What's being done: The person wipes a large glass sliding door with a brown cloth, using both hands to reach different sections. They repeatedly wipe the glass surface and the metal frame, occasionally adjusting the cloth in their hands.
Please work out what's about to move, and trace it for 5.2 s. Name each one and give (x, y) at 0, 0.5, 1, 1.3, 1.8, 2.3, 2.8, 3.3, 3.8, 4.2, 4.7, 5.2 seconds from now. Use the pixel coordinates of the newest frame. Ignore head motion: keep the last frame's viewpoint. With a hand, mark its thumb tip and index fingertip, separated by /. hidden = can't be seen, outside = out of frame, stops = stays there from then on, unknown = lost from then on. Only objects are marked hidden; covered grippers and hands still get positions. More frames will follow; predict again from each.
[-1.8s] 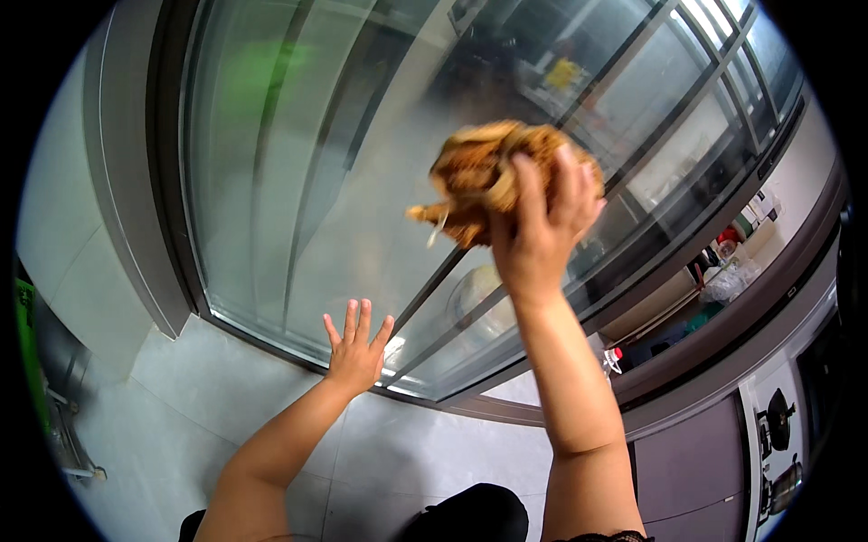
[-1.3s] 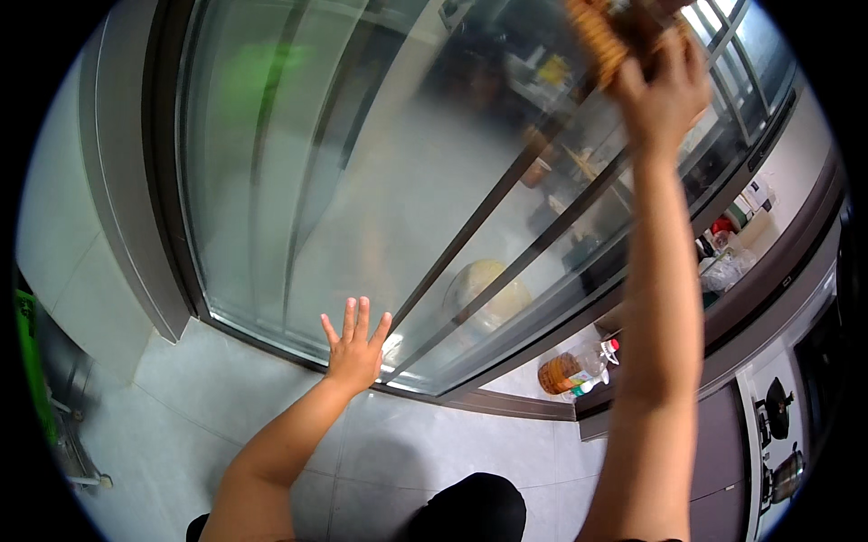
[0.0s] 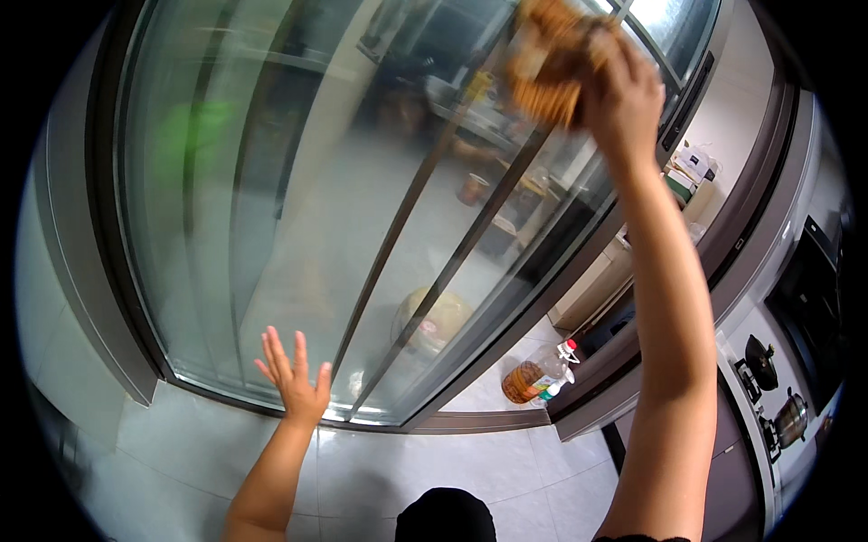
brown cleaning cloth: (563, 62) (550, 40) (583, 11) (437, 221) (495, 79) (513, 55) (612, 106) (443, 369) (430, 401) (423, 420) (490, 363) (477, 393)
left hand: (323, 367)/(298, 333) (369, 378)/(343, 338) (368, 384)/(346, 343) (357, 383)/(339, 343) (359, 381)/(337, 340) (358, 385)/(342, 343) (351, 384)/(338, 342) (334, 393)/(332, 355) (335, 393)/(330, 351) (332, 392)/(325, 349) (336, 393)/(325, 350) (329, 395)/(329, 353)
right hand: (579, 76)/(588, 40) (562, 38)/(576, 12) (586, 1)/outside (450, 237)/(442, 211) (516, 70)/(529, 41) (527, 40)/(536, 14) (620, 106)/(625, 83) (439, 372)/(442, 361) unknown

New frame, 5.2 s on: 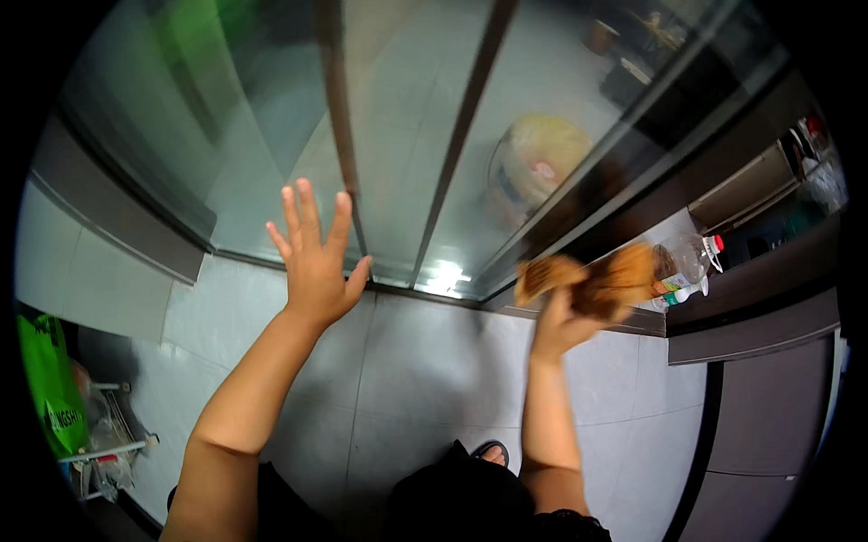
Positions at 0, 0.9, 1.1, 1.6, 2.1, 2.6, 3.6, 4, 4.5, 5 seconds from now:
brown cleaning cloth: (591, 282) (495, 81) (430, 199) (469, 105) (389, 275) (343, 174) (362, 274) (267, 163) (279, 194) (384, 274)
left hand: (360, 257)/(344, 191) (334, 277)/(329, 228) (340, 275)/(335, 227) (337, 281)/(334, 231) (315, 285)/(309, 255) (304, 281)/(286, 250) (320, 305)/(298, 279) (302, 299)/(282, 279) (299, 291)/(278, 270) (313, 289)/(292, 265)
right hand: (564, 277)/(611, 273) (518, 104)/(507, 34) (428, 234)/(416, 202) (487, 142)/(461, 103) (397, 288)/(375, 274) (345, 205)/(328, 193) (368, 288)/(351, 270) (275, 192)/(257, 180) (294, 212)/(272, 201) (397, 287)/(378, 275)

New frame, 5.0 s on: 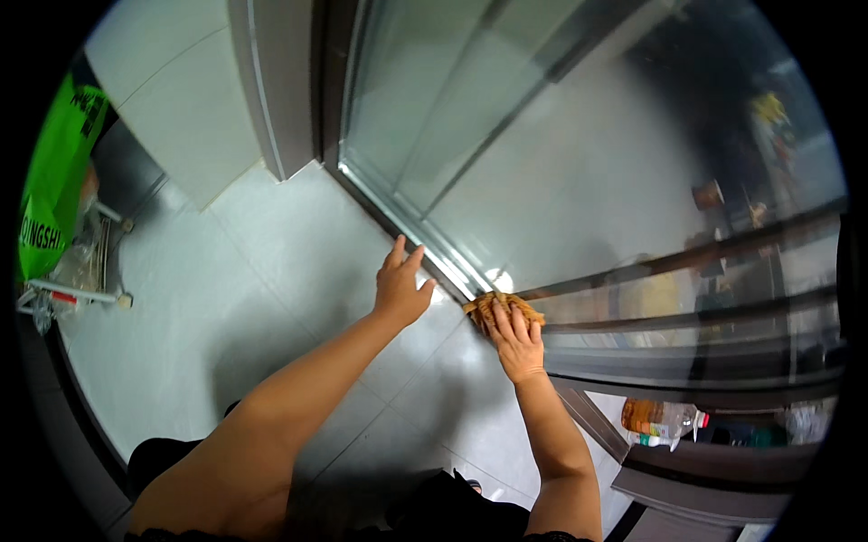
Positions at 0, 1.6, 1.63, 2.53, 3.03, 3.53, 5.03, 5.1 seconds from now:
brown cleaning cloth: (499, 312) (577, 258) (571, 267) (574, 262) (579, 270) (610, 263) (764, 331) (798, 322)
left hand: (431, 283)/(421, 247) (568, 269)/(599, 249) (560, 274)/(591, 255) (576, 274)/(591, 272) (580, 285)/(600, 283) (618, 272)/(642, 268) (755, 344)/(770, 346) (788, 332)/(801, 334)
right hand: (503, 328)/(495, 309) (685, 378)/(716, 385) (686, 378)/(717, 387) (699, 396)/(720, 403) (697, 395)/(719, 405) (656, 372)/(687, 373) (636, 361)/(668, 362) (637, 361)/(669, 363)

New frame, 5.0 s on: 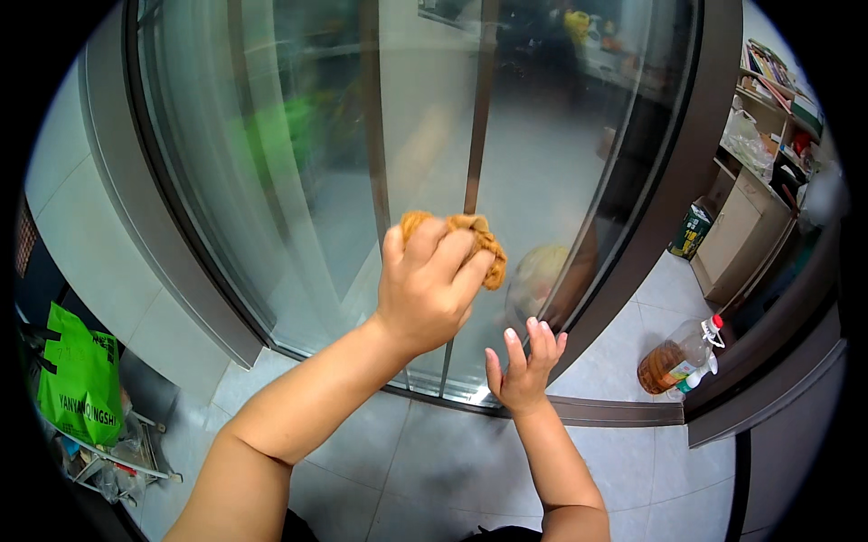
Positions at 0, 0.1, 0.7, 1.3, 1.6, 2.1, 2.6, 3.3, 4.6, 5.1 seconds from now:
brown cleaning cloth: (464, 244) (485, 194) (482, 173) (501, 327) (558, 202) (565, 92) (604, 88) (567, 241) (552, 218) (518, 339)
left hand: (477, 259)/(493, 243) (490, 214)/(508, 194) (471, 177)/(495, 161) (522, 358)/(534, 347) (561, 216)/(586, 200) (574, 135)/(583, 112) (612, 56)/(610, 42) (594, 280)/(609, 255) (547, 254)/(570, 234) (517, 355)/(530, 338)
right hand: (493, 351)/(508, 332) (494, 351)/(510, 332) (507, 359)/(523, 342) (546, 371)/(562, 360) (550, 358)/(567, 343) (540, 356)/(564, 340) (539, 354)/(561, 338) (547, 355)/(569, 338) (596, 364)/(617, 332) (584, 366)/(609, 337)

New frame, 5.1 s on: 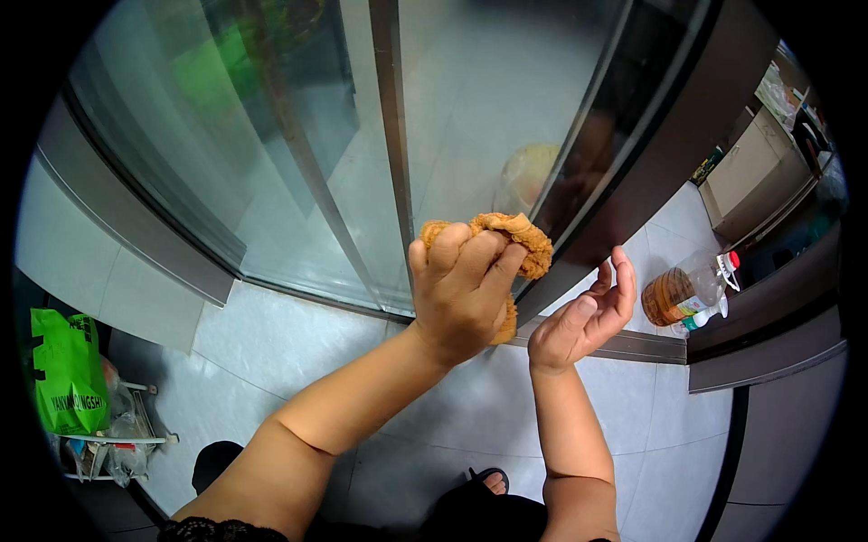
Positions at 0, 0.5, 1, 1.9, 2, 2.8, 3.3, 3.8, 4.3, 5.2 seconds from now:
brown cleaning cloth: (495, 255) (484, 268) (472, 243) (404, 225) (402, 235) (396, 256) (401, 221) (400, 203) (403, 242) (422, 286)
left hand: (495, 277)/(512, 254) (493, 290)/(504, 268) (454, 257)/(470, 237) (403, 248)/(418, 228) (403, 254)/(417, 235) (397, 266)/(412, 255) (399, 244)/(415, 230) (400, 234)/(416, 216) (408, 223)/(392, 216) (415, 232)/(415, 262)
right hand: (588, 300)/(623, 262) (568, 302)/(610, 264) (564, 297)/(601, 264) (559, 288)/(594, 257) (558, 287)/(594, 257) (557, 285)/(594, 253) (560, 287)/(597, 255) (551, 294)/(589, 261) (497, 304)/(512, 277) (467, 290)/(467, 277)

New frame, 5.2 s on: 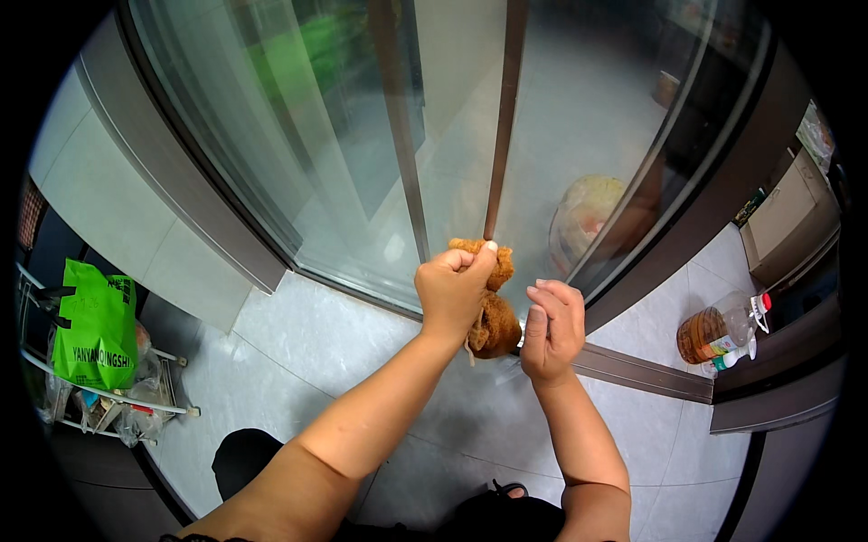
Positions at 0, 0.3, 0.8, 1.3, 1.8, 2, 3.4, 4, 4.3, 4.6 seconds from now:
brown cleaning cloth: (488, 295) (493, 285) (492, 287) (494, 288) (499, 224) (490, 242) (432, 163) (430, 185) (426, 148) (427, 164)
left hand: (489, 245)/(484, 273) (489, 227)/(493, 257) (491, 234)/(494, 261) (491, 233)/(494, 257) (511, 209)/(500, 219) (500, 244)/(488, 250) (451, 170)/(446, 177) (443, 188)/(436, 196) (444, 164)/(436, 172) (445, 180)/(436, 183)
right hand: (532, 302)/(533, 290) (528, 297)/(530, 285) (518, 298)/(521, 289) (519, 301)/(520, 291) (524, 303)/(526, 293) (525, 303)/(527, 293) (507, 311)/(509, 300) stops

